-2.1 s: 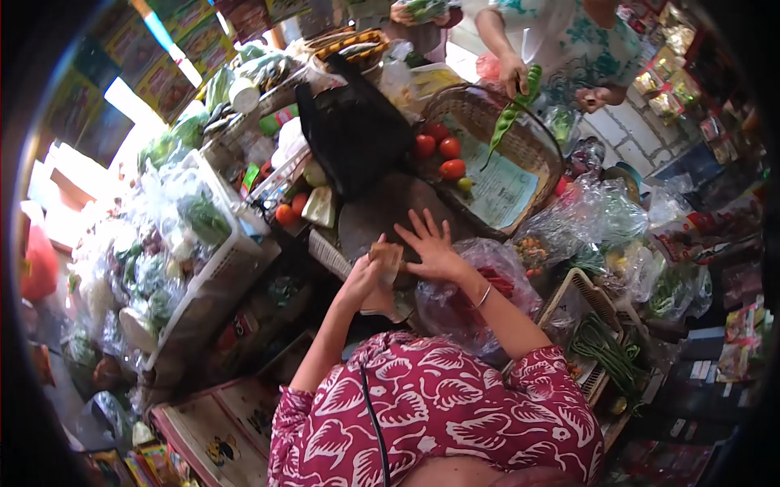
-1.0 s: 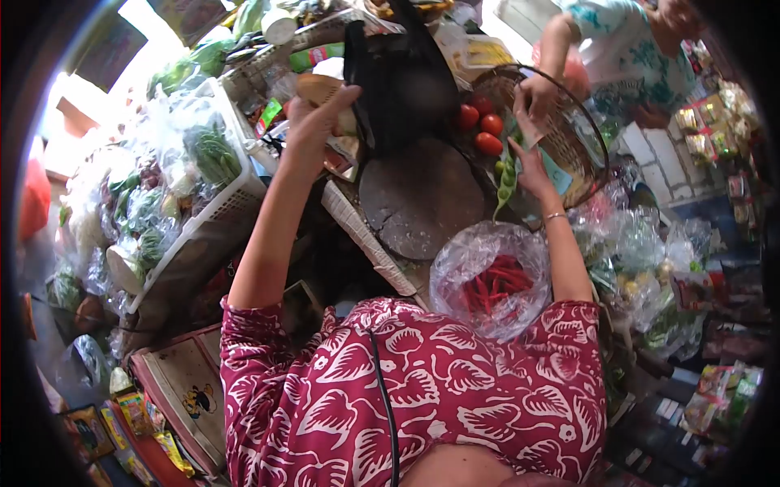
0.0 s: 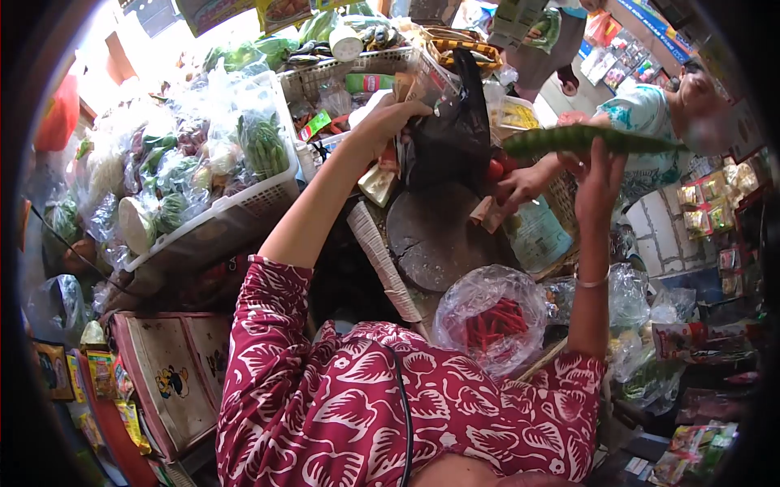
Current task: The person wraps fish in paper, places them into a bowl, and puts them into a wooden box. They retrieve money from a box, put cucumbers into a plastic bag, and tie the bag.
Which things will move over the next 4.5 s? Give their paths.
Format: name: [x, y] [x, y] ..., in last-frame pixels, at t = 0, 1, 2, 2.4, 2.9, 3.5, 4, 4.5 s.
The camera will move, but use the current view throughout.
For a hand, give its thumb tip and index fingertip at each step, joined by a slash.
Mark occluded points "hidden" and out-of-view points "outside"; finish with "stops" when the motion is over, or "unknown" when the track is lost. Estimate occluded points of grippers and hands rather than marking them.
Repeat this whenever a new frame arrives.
black plastic bag: [448, 134] [439, 152] [426, 148] [426, 148] [405, 134] [485, 107] [632, 93] [600, 115]
wad of banknotes: [412, 90] [393, 98] [377, 211] [384, 190] [417, 154] [373, 193] [209, 353] [198, 409]
folded brownish banknote: [486, 214] [486, 214] [486, 248] hidden hidden hidden hidden hidden
left hand: [430, 105]/[423, 106] [417, 105]/[407, 113] [401, 198]/[393, 206] [400, 183]/[401, 183] [424, 151]/[424, 147] [367, 191]/[369, 187] [170, 344]/[178, 345] [169, 416]/[184, 424]
right hand: [595, 137]/[600, 122] [435, 144]/[430, 136] [479, 225]/[490, 207] [459, 143]/[470, 125] [404, 133]/[417, 110] [564, 40]/[556, 35] [655, 81]/[652, 77] [603, 92]/[602, 90]

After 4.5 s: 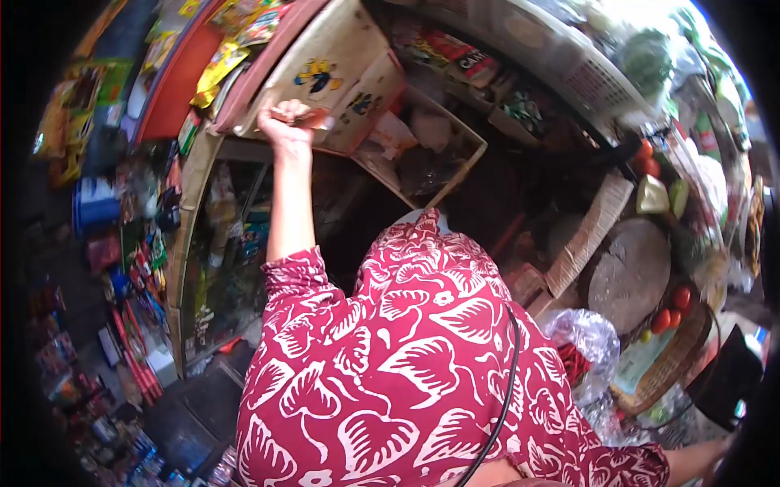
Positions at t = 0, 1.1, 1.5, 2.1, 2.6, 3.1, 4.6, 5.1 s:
wad of banknotes: [307, 119] [260, 104] [202, 151] [211, 139] [276, 108] [312, 95] hidden hidden
cream plastic cash drawer: [311, 73] [357, 98] [357, 98] [357, 98] [357, 98] [357, 98] [350, 96] [312, 75]
blue-grey banknote: hidden [314, 123] [344, 137] [368, 138] [396, 47] [717, 406] hidden hidden
left hand: [269, 96]/[275, 117] [252, 64]/[253, 67] [184, 133]/[192, 124] [205, 117]/[214, 109] [255, 90]/[278, 80] [296, 53]/[324, 50] [385, 136]/[391, 124] [286, 75]/[297, 71]
right hand: [743, 377]/[744, 375] [713, 137]/[710, 125] [360, 120]/[358, 130] [377, 134]/[368, 125] [446, 46]/[422, 47] [718, 404]/[725, 409] [728, 400]/[730, 410] [642, 265]/[644, 248]

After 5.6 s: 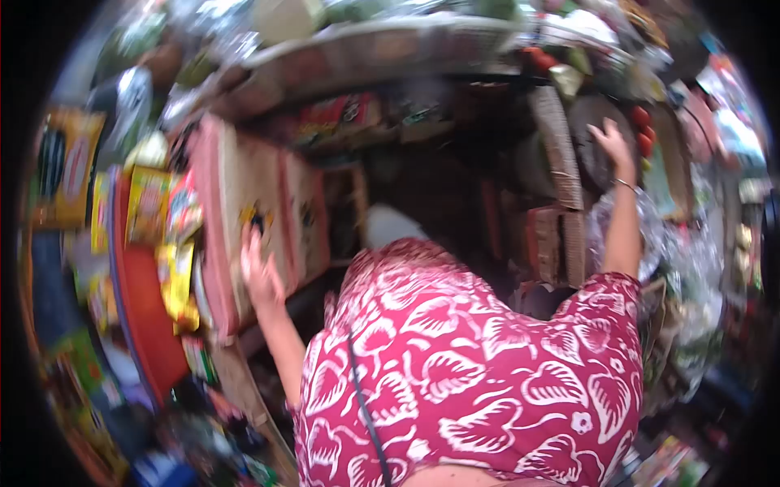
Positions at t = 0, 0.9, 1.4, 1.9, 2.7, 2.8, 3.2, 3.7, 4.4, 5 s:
clear plastic cucumber bag: hidden hidden [716, 77] [723, 99] [679, 105] [675, 96] [686, 119] [686, 108] [672, 120] [706, 160]
left hand: [253, 236]/[248, 222] [350, 130]/[345, 120] [475, 92]/[467, 85] [599, 66]/[592, 60] [654, 92]/[659, 99] [656, 95]/[658, 96] [659, 108]/[662, 105] [647, 118]/[645, 117] [663, 108]/[657, 117] [691, 160]/[696, 161]
right hand: [590, 123]/[607, 116] [704, 100]/[698, 106] [707, 83]/[722, 86] [714, 112]/[723, 106] [655, 111]/[655, 110] [656, 109]/[656, 110] [669, 117]/[664, 119] [679, 123]/[674, 113] [672, 127]/[668, 126] [678, 162]/[677, 139]

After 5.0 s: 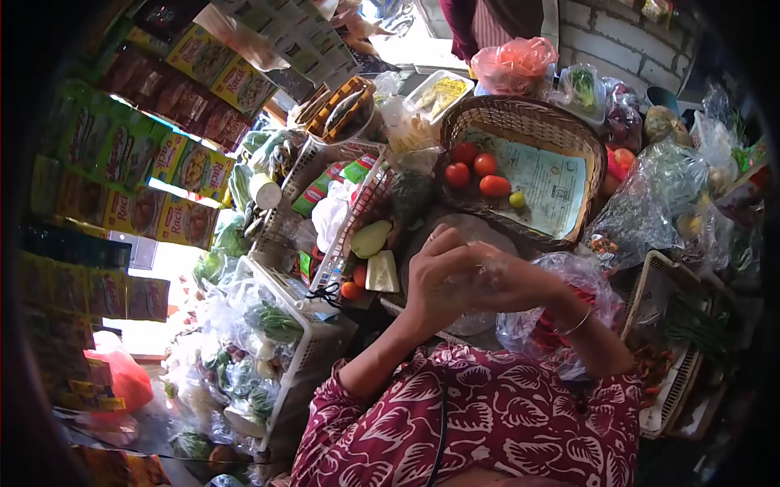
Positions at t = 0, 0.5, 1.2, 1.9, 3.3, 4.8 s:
clear plastic cucumber bag: [469, 278] [404, 271] [377, 317] [357, 317] [369, 242] [491, 223]
left hand: [478, 266]/[481, 260] [401, 306]/[438, 284] [381, 245]/[401, 229] [376, 230]/[402, 205] [436, 261]/[431, 243] [413, 267]/[387, 248]
right hand: [471, 290]/[453, 248] [492, 217]/[469, 209] [439, 234]/[441, 234] [425, 236]/[440, 233] [419, 216]/[422, 228] [504, 176]/[498, 163]

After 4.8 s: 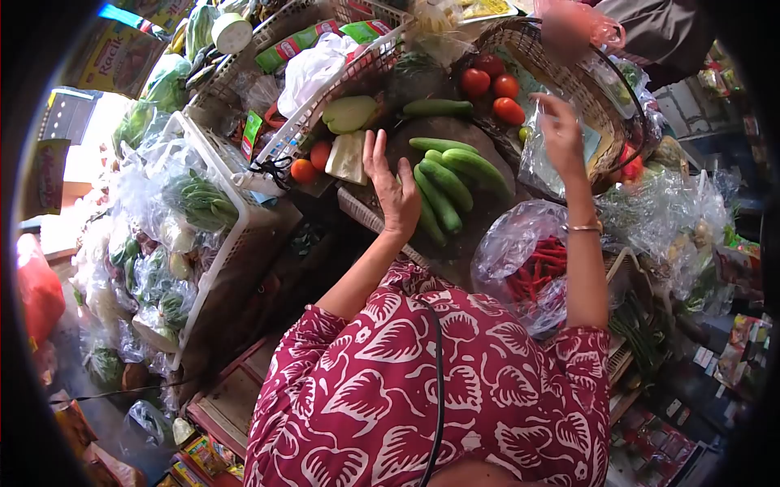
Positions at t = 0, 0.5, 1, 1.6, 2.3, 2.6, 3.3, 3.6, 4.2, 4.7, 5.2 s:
light green cucumber: [428, 219] [428, 219] [422, 161] [431, 147] stops
dark green cucumber: [438, 198] [438, 198] [438, 172] [450, 156] stops
curved green cucumber: [448, 183] [448, 183] [458, 173] [474, 174] stops
short pale green cucumber: [441, 145] [441, 145] [441, 145] [441, 145] [485, 159] [495, 155] [410, 221] [415, 225] [409, 151] [442, 217] [443, 223]
long green cucumber: [478, 170] [478, 170] [496, 210] [490, 211] [490, 211] [490, 211] [490, 211] [490, 211] [490, 211] [473, 200] [465, 228]
slender green cucumber: [438, 108] [461, 109] [503, 142] [503, 142] hidden hidden [507, 134] [539, 141] [486, 186] [495, 196] [479, 209]
small green cucumber: hidden hidden [520, 198] [522, 215] stops
left hand: [403, 161]/[381, 129] [430, 218]/[398, 178] [437, 187]/[433, 150] [400, 161]/[409, 153] [450, 224]/[451, 168] [459, 212]/[465, 165] [428, 233]/[427, 223] [436, 236]/[432, 220] [423, 170]/[413, 138] [454, 232]/[455, 211] [444, 246]/[436, 213]
right hand: [546, 110]/[544, 94] [470, 122]/[467, 111] [509, 210]/[529, 186] unknown

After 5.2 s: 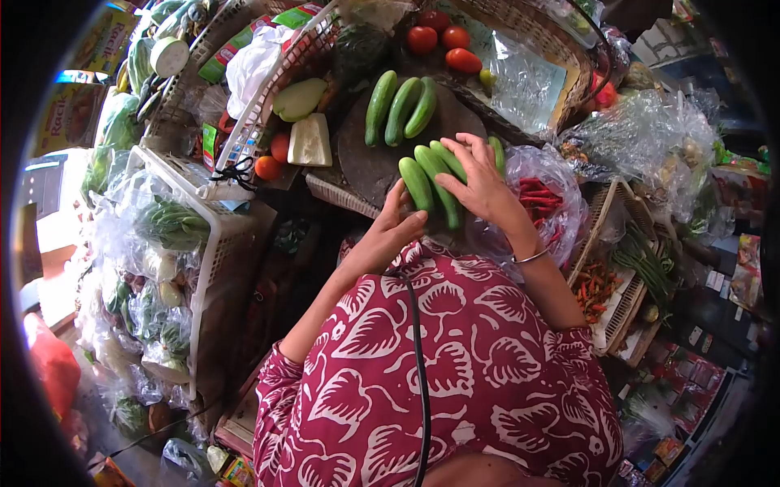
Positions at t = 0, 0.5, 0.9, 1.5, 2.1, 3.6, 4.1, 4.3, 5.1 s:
light green cucumber: [380, 106] [380, 106] [380, 106] [380, 106] [380, 106] [380, 106] [380, 106] [380, 106] [407, 80]
dark green cucumber: [402, 110] [402, 110] [402, 110] [402, 110] [402, 110] [402, 110] [402, 110] [402, 110] [422, 96]
curved green cucumber: [423, 107] [423, 107] [423, 107] [423, 107] [423, 107] [472, 144] stops
long green cucumber: [439, 184] [433, 187] [433, 187] [433, 187] [433, 187] [433, 187] [433, 187] [429, 188] [455, 180]
small green cucumber: [496, 156] [497, 163] [509, 156] [490, 157] [469, 157] [465, 161] [465, 161] [465, 161] hidden
left hand: [422, 207]/[408, 176] [411, 213]/[405, 183] [401, 213]/[395, 185] [400, 211]/[393, 183] [399, 212]/[392, 183] [392, 207]/[382, 175] [394, 209]/[382, 176] [396, 208]/[383, 175] [424, 119]/[400, 69]
right hand: [443, 176]/[451, 138] [496, 161]/[503, 135] [520, 162]/[514, 138] [500, 165]/[494, 137] [478, 155]/[474, 139] [483, 137]/[478, 126] [480, 166]/[484, 157] [446, 221]/[459, 199] [474, 202]/[467, 170]

